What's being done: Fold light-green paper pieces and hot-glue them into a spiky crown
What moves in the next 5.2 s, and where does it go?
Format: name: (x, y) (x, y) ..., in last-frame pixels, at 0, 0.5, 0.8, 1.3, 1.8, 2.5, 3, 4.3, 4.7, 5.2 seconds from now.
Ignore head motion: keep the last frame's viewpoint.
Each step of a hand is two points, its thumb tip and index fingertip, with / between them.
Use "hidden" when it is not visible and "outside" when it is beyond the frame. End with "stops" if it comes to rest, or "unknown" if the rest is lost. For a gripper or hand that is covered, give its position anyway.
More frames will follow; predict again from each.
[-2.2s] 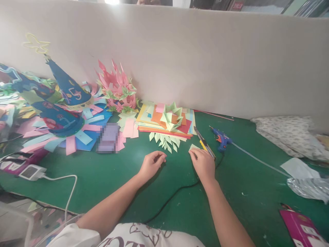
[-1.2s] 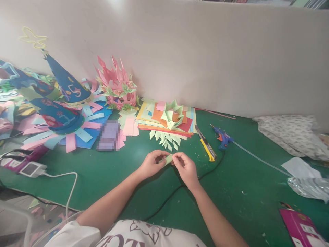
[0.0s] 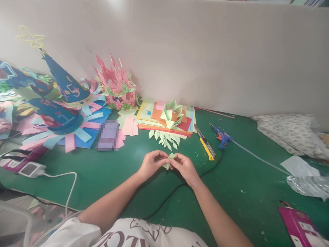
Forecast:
left hand: (170, 160)/(168, 158) (169, 161)/(168, 158) (170, 163)/(168, 160) (169, 162)/(167, 159) (168, 161)/(167, 162) (166, 161)/(170, 161) (166, 161)/(171, 161) (163, 162)/(168, 164) (161, 162)/(167, 164) (160, 162)/(166, 158)
right hand: (170, 159)/(170, 161) (169, 157)/(173, 162) (169, 157)/(173, 163) (170, 157)/(174, 163) (170, 157)/(175, 163) (171, 156)/(170, 160) (171, 156)/(172, 162) (170, 158)/(167, 160) (167, 168)/(164, 172) (174, 156)/(168, 156)

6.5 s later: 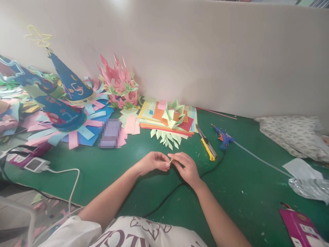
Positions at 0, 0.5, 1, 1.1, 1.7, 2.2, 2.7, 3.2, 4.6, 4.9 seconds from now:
left hand: (170, 165)/(169, 163) (170, 160)/(170, 162) (167, 156)/(165, 151) (166, 157)/(164, 151) (164, 159)/(167, 160) (162, 160)/(166, 160) (163, 162)/(167, 159) stops
right hand: (173, 160)/(167, 155) (177, 160)/(168, 156) (176, 160)/(170, 160) (173, 160)/(169, 161) (168, 165)/(168, 166) (168, 162)/(170, 165) (168, 161)/(170, 165) (167, 161)/(170, 164) (170, 166)/(166, 166) (170, 166)/(164, 165)

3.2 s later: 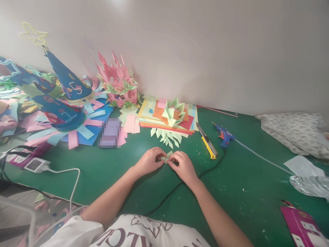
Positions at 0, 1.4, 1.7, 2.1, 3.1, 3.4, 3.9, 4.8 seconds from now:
small light-green paper square: (168, 157) (168, 157) (169, 158) (169, 158) (172, 162) (172, 162) (172, 164) (173, 165)
left hand: (164, 161)/(167, 158) (163, 161)/(167, 159) (162, 162)/(167, 157) (162, 162)/(167, 157) (163, 160)/(171, 162) stops
right hand: (167, 160)/(170, 163) (171, 165)/(166, 165) (171, 164)/(165, 164) (172, 164)/(166, 165) (174, 158)/(169, 152) (174, 158)/(169, 152) (173, 157)/(169, 158) (174, 160)/(168, 160)

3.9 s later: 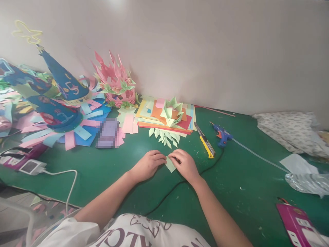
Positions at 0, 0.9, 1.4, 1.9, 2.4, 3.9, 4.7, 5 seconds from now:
right hand: (171, 156)/(168, 158) (172, 160)/(167, 160) (177, 159)/(174, 161) (173, 158)/(171, 159) (173, 159)/(171, 159) (172, 161)/(169, 164) (172, 164)/(170, 164) (179, 166)/(178, 170)

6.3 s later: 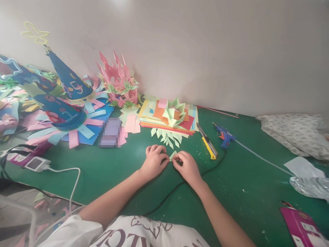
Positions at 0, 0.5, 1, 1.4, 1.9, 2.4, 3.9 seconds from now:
left hand: (169, 159)/(169, 161) (167, 159)/(168, 160) (166, 158)/(168, 160) (170, 159)/(168, 159) (168, 161)/(173, 162) (174, 170)/(176, 166) (170, 168)/(176, 164)
right hand: (175, 159)/(175, 162) (175, 159)/(175, 161) (175, 159)/(175, 161) (175, 158)/(173, 159) (184, 156)/(181, 157) (180, 157)/(177, 154) (178, 156)/(175, 158)

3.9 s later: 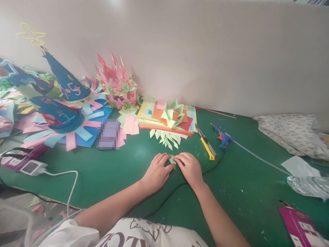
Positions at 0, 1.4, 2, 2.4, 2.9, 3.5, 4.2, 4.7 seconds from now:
right hand: (177, 157)/(174, 160) (177, 160)/(172, 161) (178, 161)/(172, 161) (178, 162)/(172, 161) (177, 163)/(171, 160) (177, 161)/(171, 160) (183, 159)/(177, 159) (178, 165)/(172, 155)

